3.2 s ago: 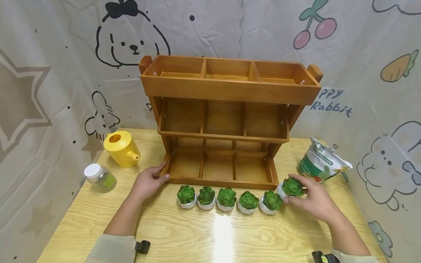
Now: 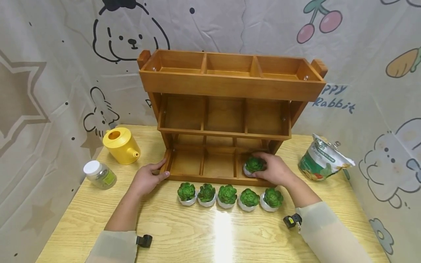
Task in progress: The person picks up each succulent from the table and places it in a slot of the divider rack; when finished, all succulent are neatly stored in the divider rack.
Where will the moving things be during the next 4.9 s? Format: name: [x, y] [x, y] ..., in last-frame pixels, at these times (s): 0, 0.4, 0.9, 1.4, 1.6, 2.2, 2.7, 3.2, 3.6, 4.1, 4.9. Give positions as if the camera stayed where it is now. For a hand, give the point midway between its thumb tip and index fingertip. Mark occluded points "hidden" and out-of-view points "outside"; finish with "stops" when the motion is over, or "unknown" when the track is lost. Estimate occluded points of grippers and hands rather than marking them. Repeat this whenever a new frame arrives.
green succulent in white pot: [272, 199] [272, 199] [272, 199] [272, 199] [272, 199] [272, 200] [272, 200] [273, 198] [273, 192] [270, 184] [259, 177]
right hand: [251, 163] [257, 163] [263, 171] [264, 183] [264, 187] [265, 195] [266, 197] [268, 195] [269, 188] [266, 180] [255, 173]

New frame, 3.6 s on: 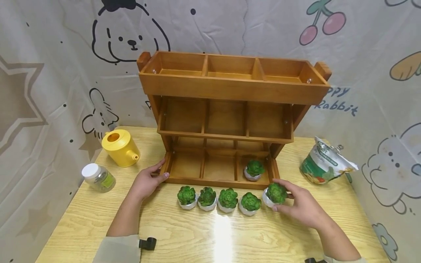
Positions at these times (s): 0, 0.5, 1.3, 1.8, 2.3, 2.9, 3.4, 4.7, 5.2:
green succulent in white pot: [275, 196] [271, 188] [260, 180] [251, 175] [244, 173] [236, 168] [229, 166] [221, 166] [221, 166]
right hand: [270, 192] [268, 184] [257, 177] [248, 173] [241, 170] [233, 166] [227, 164] [219, 163] [223, 161]

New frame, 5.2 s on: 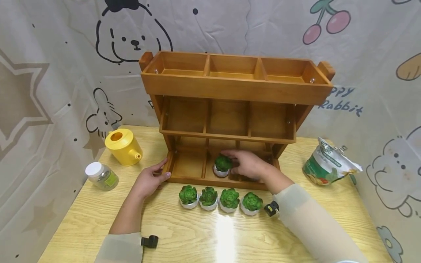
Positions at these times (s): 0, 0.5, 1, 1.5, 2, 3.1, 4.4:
right hand: [225, 161] [234, 162] [237, 167] [239, 175] [245, 185] [246, 201] [247, 196]

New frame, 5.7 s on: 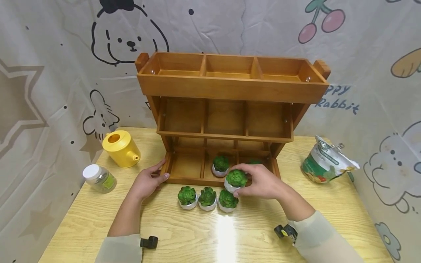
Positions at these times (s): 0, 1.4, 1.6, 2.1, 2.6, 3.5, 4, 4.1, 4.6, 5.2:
green succulent in white pot: [236, 181] [212, 164] [208, 162] [200, 159] [192, 159] [190, 163] stops
right hand: [231, 182] [208, 164] [204, 162] [196, 159] [189, 160] [189, 164] [191, 166] [190, 166] [189, 163] [193, 160]

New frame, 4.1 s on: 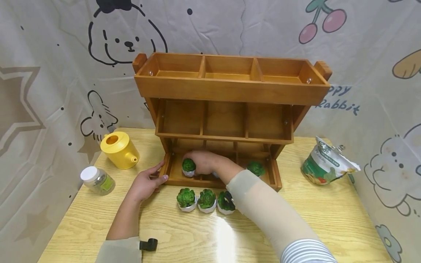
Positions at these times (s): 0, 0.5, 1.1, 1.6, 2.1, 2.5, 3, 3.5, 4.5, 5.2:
right hand: [190, 168] [189, 164] [192, 162] [195, 163] [200, 168] [208, 175] [218, 185] [224, 197] [227, 200] [227, 202]

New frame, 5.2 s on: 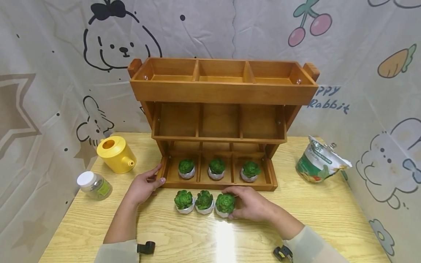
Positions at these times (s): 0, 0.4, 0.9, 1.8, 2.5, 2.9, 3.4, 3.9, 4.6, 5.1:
green succulent in white pot: [225, 205] [229, 204] [237, 199] [245, 181] [248, 166] [254, 153] [260, 136] [261, 126] [257, 128] [257, 129]
right hand: [224, 202] [229, 201] [236, 196] [244, 180] [248, 165] [254, 152] [260, 136] [260, 127] stops

